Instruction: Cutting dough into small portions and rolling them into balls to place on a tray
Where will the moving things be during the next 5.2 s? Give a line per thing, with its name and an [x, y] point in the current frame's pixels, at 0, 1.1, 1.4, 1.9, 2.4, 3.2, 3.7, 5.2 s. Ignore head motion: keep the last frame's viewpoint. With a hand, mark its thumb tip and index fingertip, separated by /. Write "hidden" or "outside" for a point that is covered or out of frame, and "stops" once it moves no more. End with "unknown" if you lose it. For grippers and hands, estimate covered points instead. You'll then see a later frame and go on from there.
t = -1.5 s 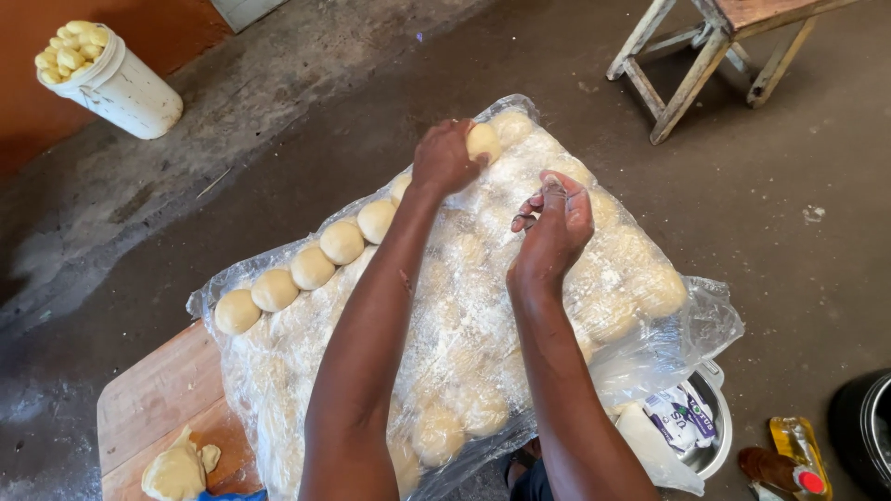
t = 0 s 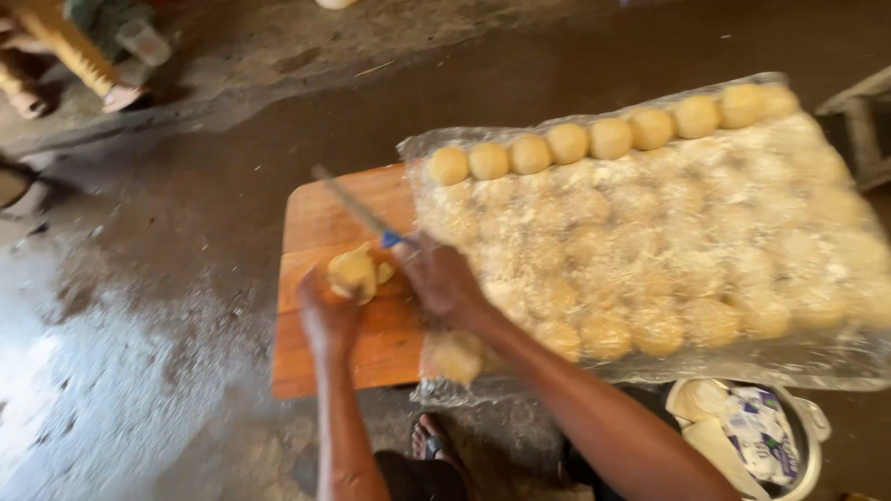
blue-handled knife: [369, 220] [353, 304] [346, 269] [353, 298] [372, 307] stops
dough portion: [352, 273] [334, 293] [339, 292] [300, 304] [385, 270] [328, 266] [349, 268] [385, 257]
ragged dough scrap: hidden [356, 264] [356, 264] [356, 264] [367, 270] [388, 281] hidden [347, 265]
left hand: [365, 281]/[315, 264] [337, 306]/[318, 275] [359, 299]/[328, 278] [300, 299]/[286, 291] [382, 285]/[375, 241] [335, 264]/[306, 242] [351, 254]/[346, 242] [396, 255]/[368, 240]
right hand: [400, 253]/[403, 250] [387, 341]/[398, 338] [376, 314]/[391, 297] [382, 325]/[400, 322] [398, 278]/[403, 244] [385, 292]/[378, 272] [386, 252]/[383, 246] [394, 259]/[397, 237]

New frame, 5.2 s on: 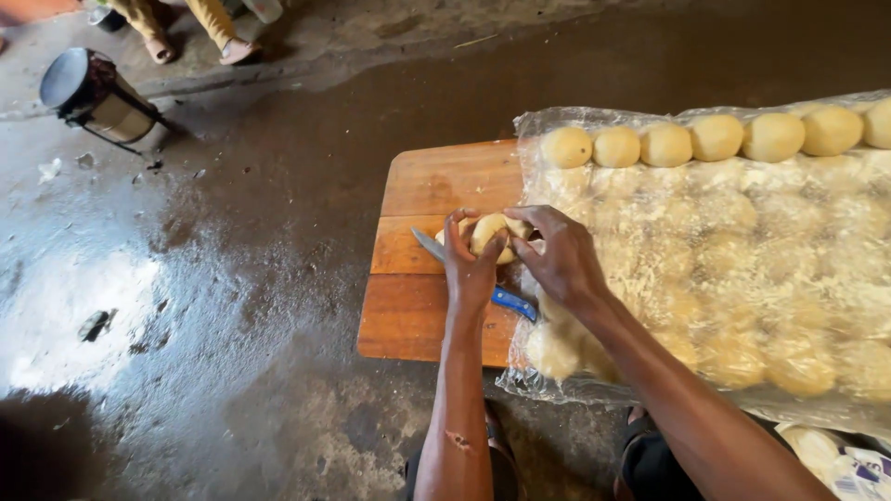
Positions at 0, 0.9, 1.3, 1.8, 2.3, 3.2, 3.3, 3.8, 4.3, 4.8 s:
dough portion: [493, 235] [509, 235] [495, 237] [496, 237] [505, 241] [448, 233] [458, 233] [485, 246] [494, 235] [513, 232]
left hand: [501, 235]/[474, 216] [505, 239]/[501, 210] [501, 240]/[489, 216] [497, 237]/[480, 219] [523, 234]/[501, 212] [447, 226]/[437, 209] [461, 230]/[451, 212] [492, 246]/[492, 228] [496, 234]/[489, 216] [515, 227]/[500, 210]
right hand: [504, 239]/[509, 216] [516, 251]/[521, 221] [521, 247]/[522, 233] [512, 244]/[510, 227] [521, 243]/[530, 234] [477, 262]/[472, 246] [486, 237]/[479, 228] [506, 256]/[511, 238] [515, 243]/[509, 223] [519, 234]/[523, 217]

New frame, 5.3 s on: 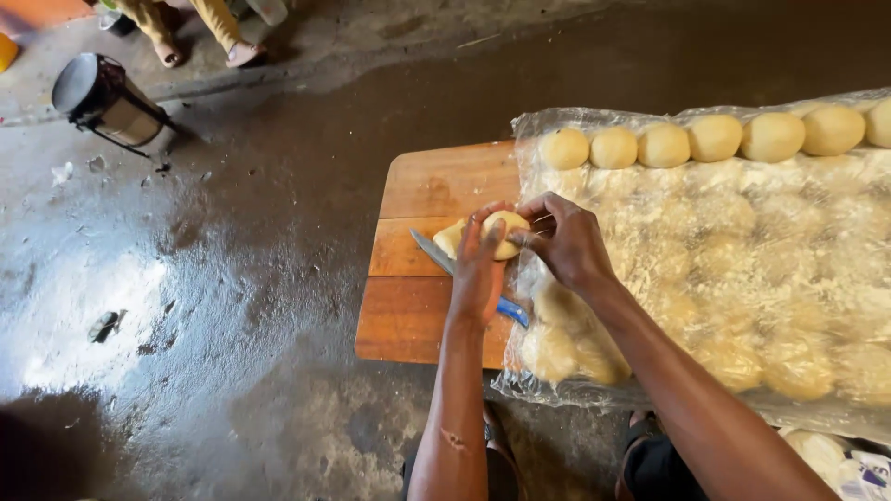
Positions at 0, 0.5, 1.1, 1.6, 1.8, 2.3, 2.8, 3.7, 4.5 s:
dough portion: [504, 232] [510, 231] [507, 229] [506, 224] [517, 223] [506, 213] [550, 224] outside outside
left hand: [504, 232]/[501, 204] [509, 233]/[504, 204] [509, 229]/[504, 203] [506, 224]/[498, 195] [523, 227]/[507, 194] [460, 207]/[483, 191] [500, 203]/[527, 191] [516, 204]/[529, 206] [493, 206]/[504, 209]
right hand: [508, 236]/[520, 215] [515, 241]/[521, 225] [520, 238]/[521, 215] [529, 238]/[535, 211] [527, 230]/[535, 208] [524, 236]/[526, 215] [531, 251]/[550, 205] outside outside

